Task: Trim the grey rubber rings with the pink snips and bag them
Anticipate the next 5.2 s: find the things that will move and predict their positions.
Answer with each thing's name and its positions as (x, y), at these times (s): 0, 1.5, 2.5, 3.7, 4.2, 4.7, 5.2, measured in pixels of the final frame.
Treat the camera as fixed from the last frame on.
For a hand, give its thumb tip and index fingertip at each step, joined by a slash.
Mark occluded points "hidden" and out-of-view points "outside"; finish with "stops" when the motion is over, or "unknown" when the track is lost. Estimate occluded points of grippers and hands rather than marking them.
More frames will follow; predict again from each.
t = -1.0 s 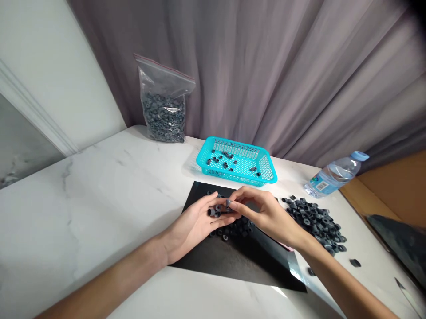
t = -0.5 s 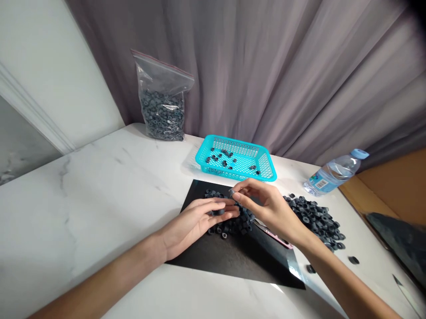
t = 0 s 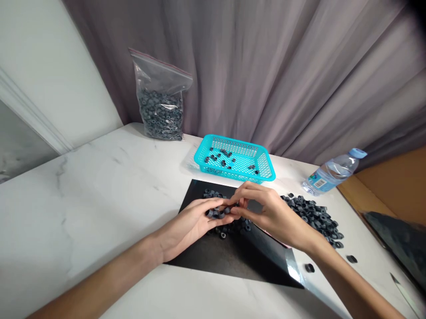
small handful of grey rubber rings: (217, 213) (219, 151) hidden hidden hidden hidden hidden
grey rubber ring: hidden hidden hidden (230, 200) (245, 186) (246, 166) hidden
small handful of grey rubber rings: hidden hidden (230, 198) (227, 203) (224, 202) (223, 202) (217, 200)
left hand: (224, 199)/(235, 204) (224, 146)/(226, 151) (235, 207)/(232, 194) (229, 201)/(230, 198) (224, 198)/(230, 197) (221, 190)/(232, 196) (215, 192)/(226, 192)
right hand: (234, 209)/(226, 207) (229, 195)/(222, 193) (235, 199)/(231, 195) (231, 202)/(230, 202) (247, 183)/(247, 190) (246, 165)/(246, 171) (231, 196)/(226, 198)

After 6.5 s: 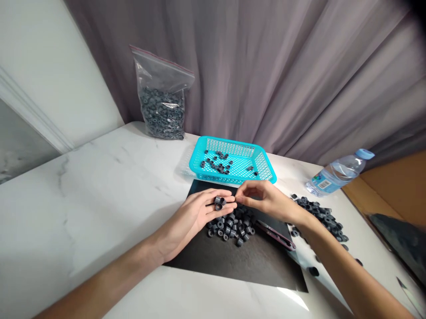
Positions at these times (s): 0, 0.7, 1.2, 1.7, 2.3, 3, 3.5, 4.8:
small handful of grey rubber rings: (219, 203) (221, 205) (221, 164) hidden hidden hidden hidden hidden
small cluster of grey rubber rings: hidden (247, 203) (250, 199) (251, 190) (241, 191) stops
left hand: (217, 192)/(231, 196) (221, 195)/(234, 198) (225, 158)/(233, 161) (247, 191)/(241, 179) (236, 192)/(238, 187) (238, 194)/(237, 187) (230, 188)/(233, 183) (239, 198)/(238, 189)
right hand: (237, 199)/(237, 202) (249, 200)/(248, 201) (252, 196)/(251, 196) (253, 189)/(252, 189) (251, 192)/(249, 190) (243, 195)/(241, 195) (252, 191)/(250, 191) (242, 189)/(241, 190)

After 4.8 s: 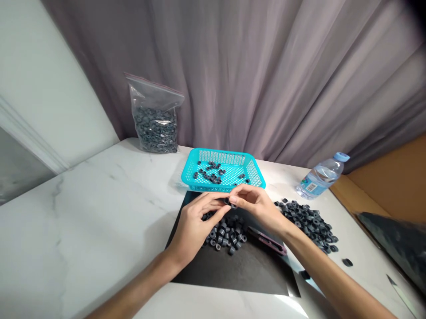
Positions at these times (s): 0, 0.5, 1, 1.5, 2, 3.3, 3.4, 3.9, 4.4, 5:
small cluster of grey rubber rings: (230, 202) (222, 201) (224, 206) (221, 204) (222, 205) (217, 212) (218, 209) (218, 206) (213, 207) (213, 206)
left hand: (229, 208)/(228, 199) (221, 204)/(213, 204) (220, 206)/(222, 200) (211, 198)/(221, 200) (216, 204)/(219, 199) (215, 207)/(220, 208) (216, 207)/(220, 207) (225, 208)/(217, 209) (222, 210)/(219, 210) (216, 202)/(223, 200)
right hand: (231, 199)/(231, 201) (231, 201)/(231, 200) (229, 211)/(230, 201) (229, 210)/(226, 201) (231, 209)/(226, 204) (223, 208)/(219, 205) (225, 207)/(222, 203) (228, 199)/(226, 197) (225, 202)/(225, 202) (231, 200)/(231, 196)

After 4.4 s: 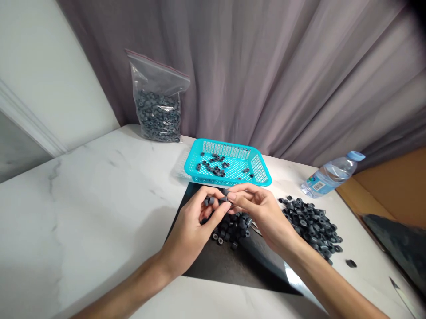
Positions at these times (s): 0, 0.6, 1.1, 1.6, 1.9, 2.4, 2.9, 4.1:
small cluster of grey rubber rings: (217, 199) (218, 199) (218, 200) (224, 202) (225, 199) (227, 205) (230, 207) hidden
left hand: (227, 204)/(223, 203) (221, 195)/(229, 192) (220, 191)/(230, 191) (224, 193)/(233, 195) (223, 191)/(233, 191) (223, 194)/(232, 200) (230, 203)/(235, 201) (206, 156)/(206, 151)
right hand: (231, 195)/(230, 195) (239, 193)/(237, 188) (242, 193)/(236, 189) (240, 199)/(232, 188) (243, 202)/(240, 194) (233, 202)/(226, 194) (237, 203)/(227, 194) (242, 172)/(244, 165)

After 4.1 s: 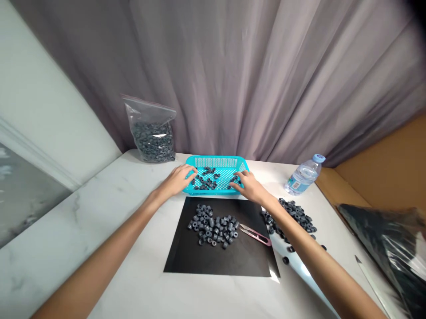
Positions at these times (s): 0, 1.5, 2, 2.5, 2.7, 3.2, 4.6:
turquoise plastic basket: (216, 175) hidden hidden (210, 167) (211, 167) (213, 170) (220, 181)
large handful of grey rubber rings: hidden hidden hidden (199, 180) (199, 180) (195, 182) (198, 189)
right hand: (230, 184)/(232, 177) (195, 163)/(197, 155) (183, 168)/(180, 165) (212, 180)/(219, 177) (211, 178)/(210, 177) (193, 193)/(198, 176) (194, 192)/(195, 187)

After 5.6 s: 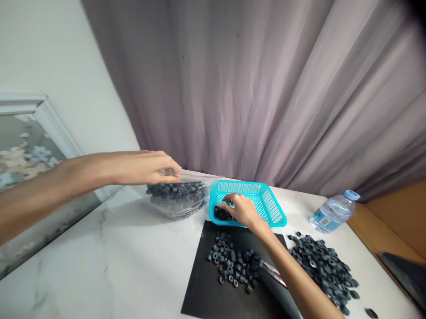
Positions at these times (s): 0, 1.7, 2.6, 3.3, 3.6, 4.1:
clear zip bag of grey rings: (176, 192) (186, 190) (184, 195) (176, 192) (177, 186) (181, 185)
large handful of grey rubber rings: (224, 212) (221, 209) (242, 171) hidden hidden hidden
left hand: (167, 155)/(169, 156) (178, 157)/(173, 164) (196, 164)/(186, 175) (174, 153)/(169, 166) (159, 151)/(157, 161) (165, 151)/(162, 162)
right hand: (217, 205)/(222, 206) (218, 224)/(218, 203) (227, 174)/(230, 173) (188, 176)/(176, 177) (230, 174)/(228, 174) (213, 211)/(212, 207)

